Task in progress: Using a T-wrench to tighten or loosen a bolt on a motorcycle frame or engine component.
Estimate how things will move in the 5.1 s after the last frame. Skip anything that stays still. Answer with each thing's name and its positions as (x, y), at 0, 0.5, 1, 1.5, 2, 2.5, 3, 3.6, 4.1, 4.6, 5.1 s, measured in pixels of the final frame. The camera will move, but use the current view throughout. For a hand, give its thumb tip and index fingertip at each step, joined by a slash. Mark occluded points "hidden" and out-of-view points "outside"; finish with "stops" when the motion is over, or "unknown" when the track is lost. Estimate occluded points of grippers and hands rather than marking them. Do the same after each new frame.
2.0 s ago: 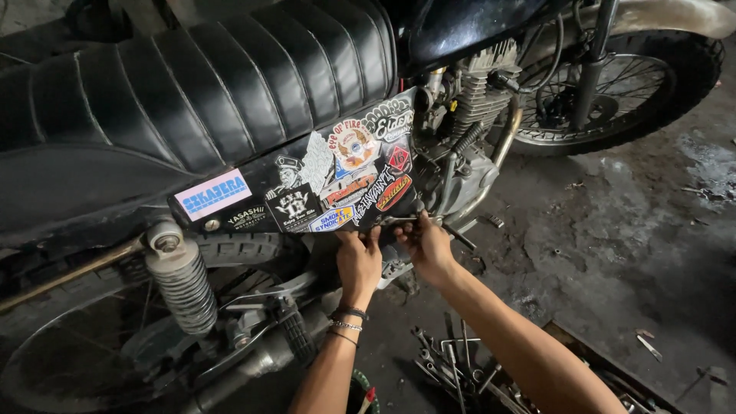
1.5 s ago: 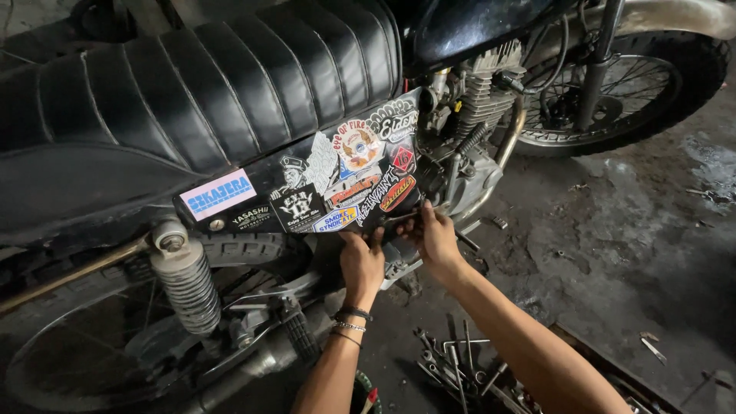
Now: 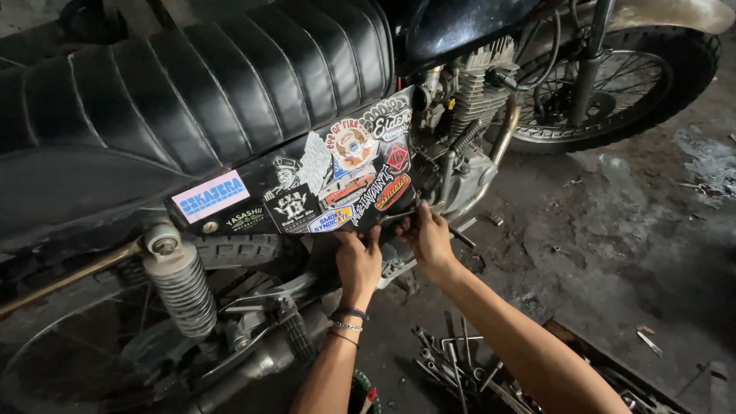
small steel wrench: (404, 215) (378, 232) (403, 209) (401, 223) (401, 219) (400, 209) (379, 221) (401, 218) (401, 213) (401, 214) (363, 257)
left hand: (378, 227)/(353, 229) (377, 232)/(354, 233) (377, 231)/(350, 233) (374, 228)/(350, 232) (374, 227)/(351, 231) (373, 233)/(355, 236) (372, 232)/(359, 240) (376, 227)/(352, 233) (375, 228)/(351, 232) (375, 230)/(353, 234) (369, 237)/(364, 241)
right hand: (423, 201)/(409, 213) (386, 242)/(380, 234) (411, 203)/(398, 212) (417, 216)/(403, 228) (421, 212)/(405, 224) (401, 208)/(394, 216) (383, 216)/(375, 227) (419, 207)/(404, 220) (420, 200)/(404, 215) (419, 196)/(404, 213) (370, 255)/(364, 261)

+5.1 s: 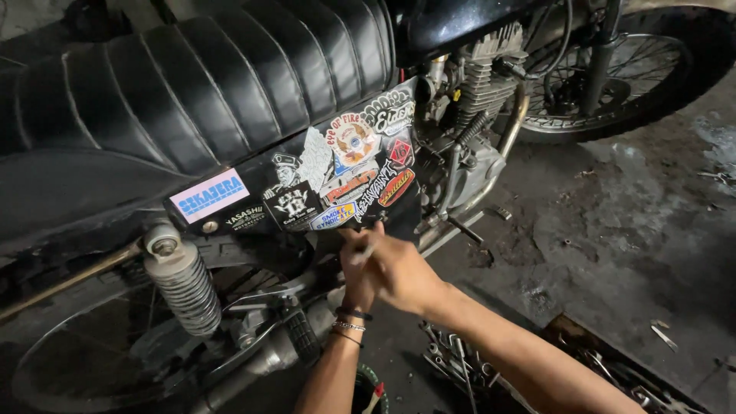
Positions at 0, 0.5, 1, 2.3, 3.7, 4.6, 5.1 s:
small steel wrench: (365, 253) (408, 210) (404, 206) (408, 213) (407, 210) (403, 206) (405, 212)
left hand: (372, 232)/(368, 236) (378, 221)/(354, 226) (374, 222)/(356, 226) (377, 221)/(350, 224) (373, 220)/(354, 228) (378, 224)/(361, 229) (377, 225)/(366, 233)
right hand: (372, 251)/(365, 257) (434, 199)/(421, 214) (423, 192)/(413, 206) (425, 204)/(412, 218) (434, 198)/(419, 208) (402, 208)/(400, 216) (404, 220)/(397, 220)

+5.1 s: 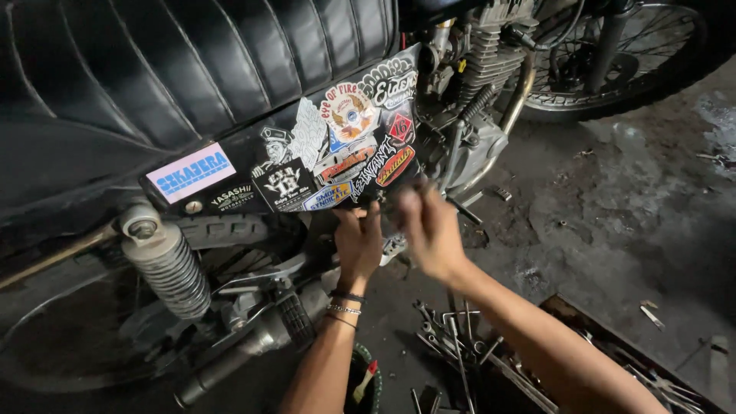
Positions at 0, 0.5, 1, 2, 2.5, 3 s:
small steel wrench: (408, 193) (405, 200) (404, 200) (349, 250) (413, 194) (405, 201)
left hand: (378, 206)/(365, 214) (378, 201)/(356, 208) (377, 202)/(358, 209) (369, 208)/(358, 211) (379, 201)/(358, 208) (379, 198)/(356, 203)
right hand: (408, 203)/(399, 202) (422, 191)/(407, 202) (425, 197)/(406, 203) (368, 237)/(356, 220) (443, 184)/(428, 195) (425, 198)/(403, 204)

